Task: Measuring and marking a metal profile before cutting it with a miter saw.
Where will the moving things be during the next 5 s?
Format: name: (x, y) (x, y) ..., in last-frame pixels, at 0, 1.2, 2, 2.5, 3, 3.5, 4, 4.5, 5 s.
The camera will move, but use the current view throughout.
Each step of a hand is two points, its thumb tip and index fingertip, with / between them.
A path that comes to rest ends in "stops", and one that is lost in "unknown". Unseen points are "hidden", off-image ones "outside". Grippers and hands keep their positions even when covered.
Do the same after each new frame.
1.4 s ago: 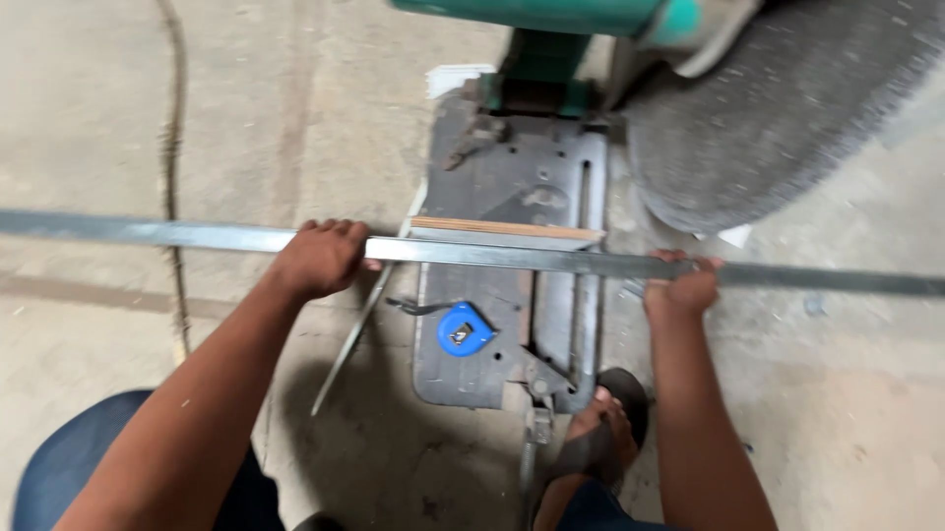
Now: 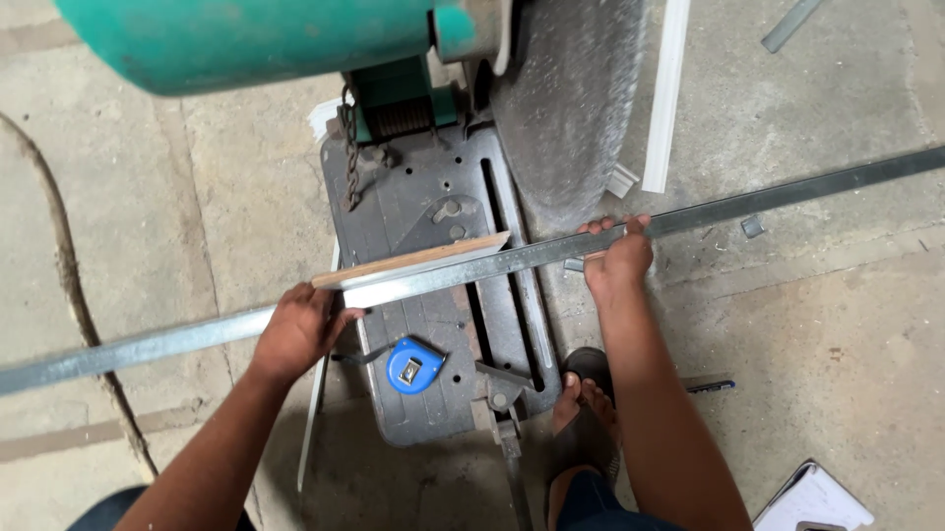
long galvanized metal profile: (465, 271) (498, 230) (682, 213) (805, 202) (781, 229) (772, 248) (795, 245) (789, 245) (720, 260)
left hand: (357, 317)/(327, 303) (355, 280)/(330, 270) unknown
right hand: (639, 218)/(620, 218) (596, 415)/(586, 408) (688, 403)/(672, 402) outside outside outside outside outside (867, 210)/(883, 191)

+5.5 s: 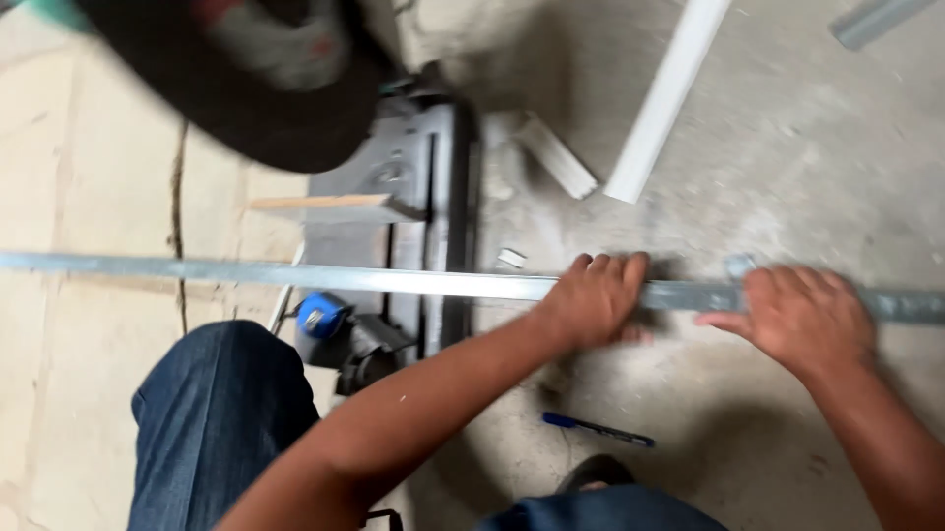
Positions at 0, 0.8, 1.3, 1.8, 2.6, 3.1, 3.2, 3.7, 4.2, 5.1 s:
long galvanized metal profile: (472, 286) (331, 245) (175, 256) (244, 227) (389, 225) (405, 228) (407, 228) (407, 227) (408, 227) (390, 229)
left hand: (640, 340)/(631, 260) (300, 274)/(304, 245) (319, 275)/(308, 258) (357, 248)/(357, 230) (326, 264)/(315, 239) (322, 242)/(319, 216) (322, 244)/(317, 222) (315, 246)/(306, 234) (317, 247)/(312, 228) (324, 251)/(303, 218)

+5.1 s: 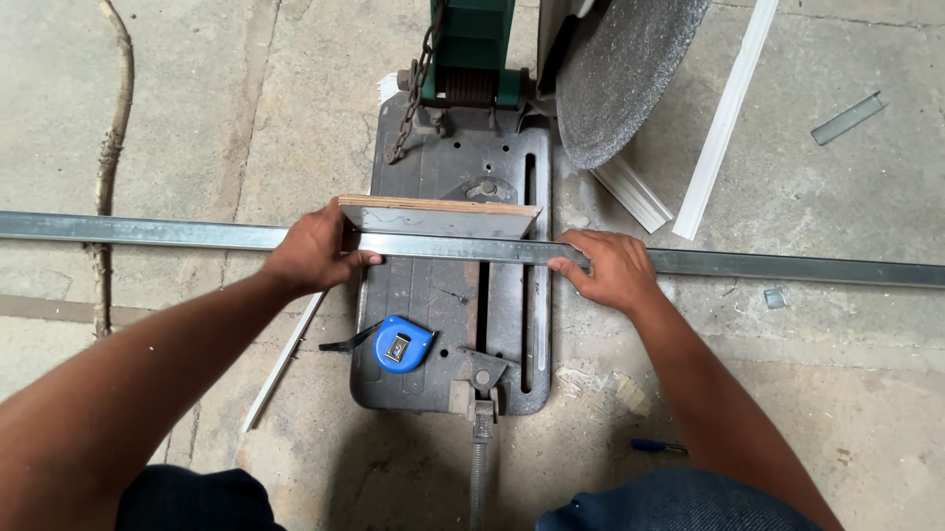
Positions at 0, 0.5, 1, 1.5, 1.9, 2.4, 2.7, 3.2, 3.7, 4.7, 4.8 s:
long galvanized metal profile: (465, 249) (464, 248) (464, 249) (466, 248) (475, 248) (471, 239) (457, 230) (440, 227) (434, 228) (459, 226) (460, 226)
saw vise screw clamp: (483, 422) (483, 422) (483, 422) (483, 422) (483, 422) (483, 422) (483, 422) (487, 426) (491, 399) (482, 339) (482, 339)
left hand: (379, 263)/(343, 227) (375, 257)/(353, 235) (381, 263)/(352, 234) (387, 264)/(349, 246) (385, 263)/(347, 246) (384, 250)/(353, 238) (375, 241)/(353, 226) (386, 236)/(365, 207) (386, 240)/(365, 212) (396, 240)/(372, 213) (395, 237)/(372, 210)
right hand: (548, 265)/(560, 244) (553, 266)/(565, 245) (561, 265)/(570, 247) (570, 264)/(579, 241) (565, 266)/(575, 246) (565, 258)/(574, 235) (569, 312)/(591, 276) (458, 363)/(528, 375) (459, 282)/(499, 309) (588, 320)/(576, 346) (535, 351)/(514, 395)

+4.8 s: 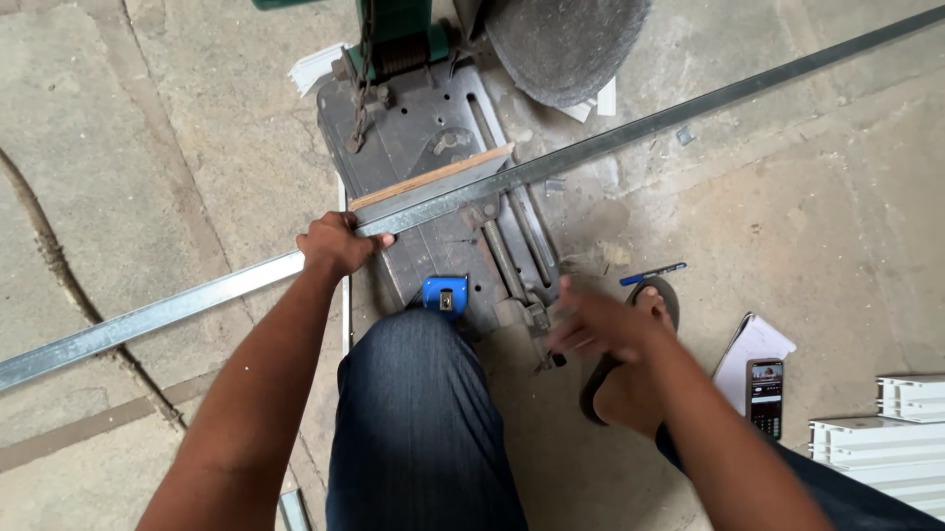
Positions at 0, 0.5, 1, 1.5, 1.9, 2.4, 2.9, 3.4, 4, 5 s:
long galvanized metal profile: (440, 207) (444, 205) (445, 205) (442, 202) (447, 207) (439, 196) (428, 182) (436, 203) (395, 220) (428, 207)
green miter saw: (475, 22) (475, 22) (475, 22) (475, 22) (475, 22) (475, 22) (475, 22) (491, 61) (511, 108) (503, 82)
left hand: (396, 241)/(355, 226) (400, 242)/(357, 224) (399, 240)/(357, 223) (400, 241)/(358, 225) (400, 241)/(359, 219) (399, 232)/(362, 222) (395, 219)/(361, 205) (401, 235)/(368, 221) stops
right hand: (564, 279)/(554, 315) (539, 383)/(533, 370) (523, 384)/(529, 393) (542, 385)/(560, 371) (566, 378)/(538, 358) (524, 356)/(550, 352) (557, 265)/(578, 228) unknown

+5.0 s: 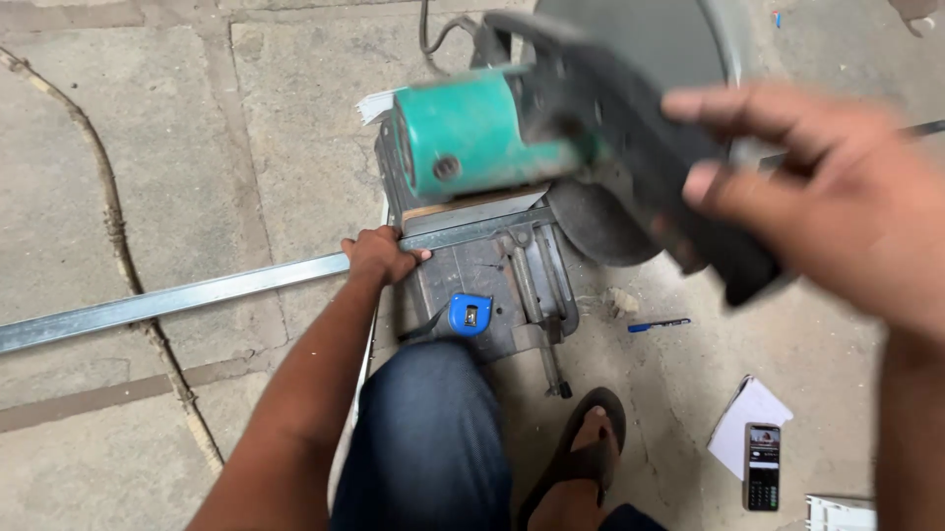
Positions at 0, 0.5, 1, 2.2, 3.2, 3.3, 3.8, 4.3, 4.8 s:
long galvanized metal profile: (458, 235) (469, 224) (460, 215) (449, 224) (469, 220) (465, 220) (468, 220) (445, 227) (456, 226)
green miter saw: (554, 133) (547, 50) stops
left hand: (432, 253)/(401, 239) (422, 251)/(390, 236) (419, 243)/(390, 228) (414, 247)/(381, 229) (413, 250)/(380, 244) (415, 249)/(378, 240) stops

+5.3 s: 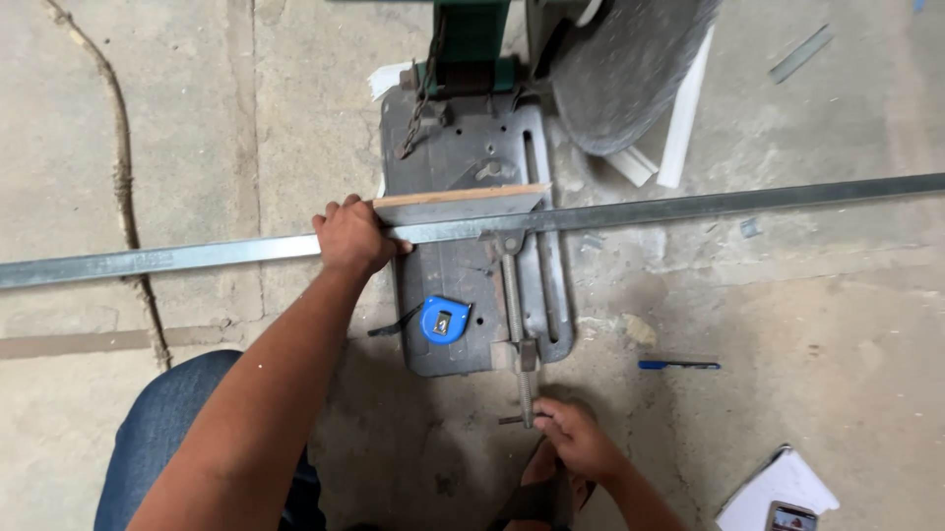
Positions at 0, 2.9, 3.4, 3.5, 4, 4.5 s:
long galvanized metal profile: (458, 229) outside outside outside hidden hidden
right hand: (539, 421)/(533, 420) outside outside/(577, 118) outside/(526, 4) outside outside

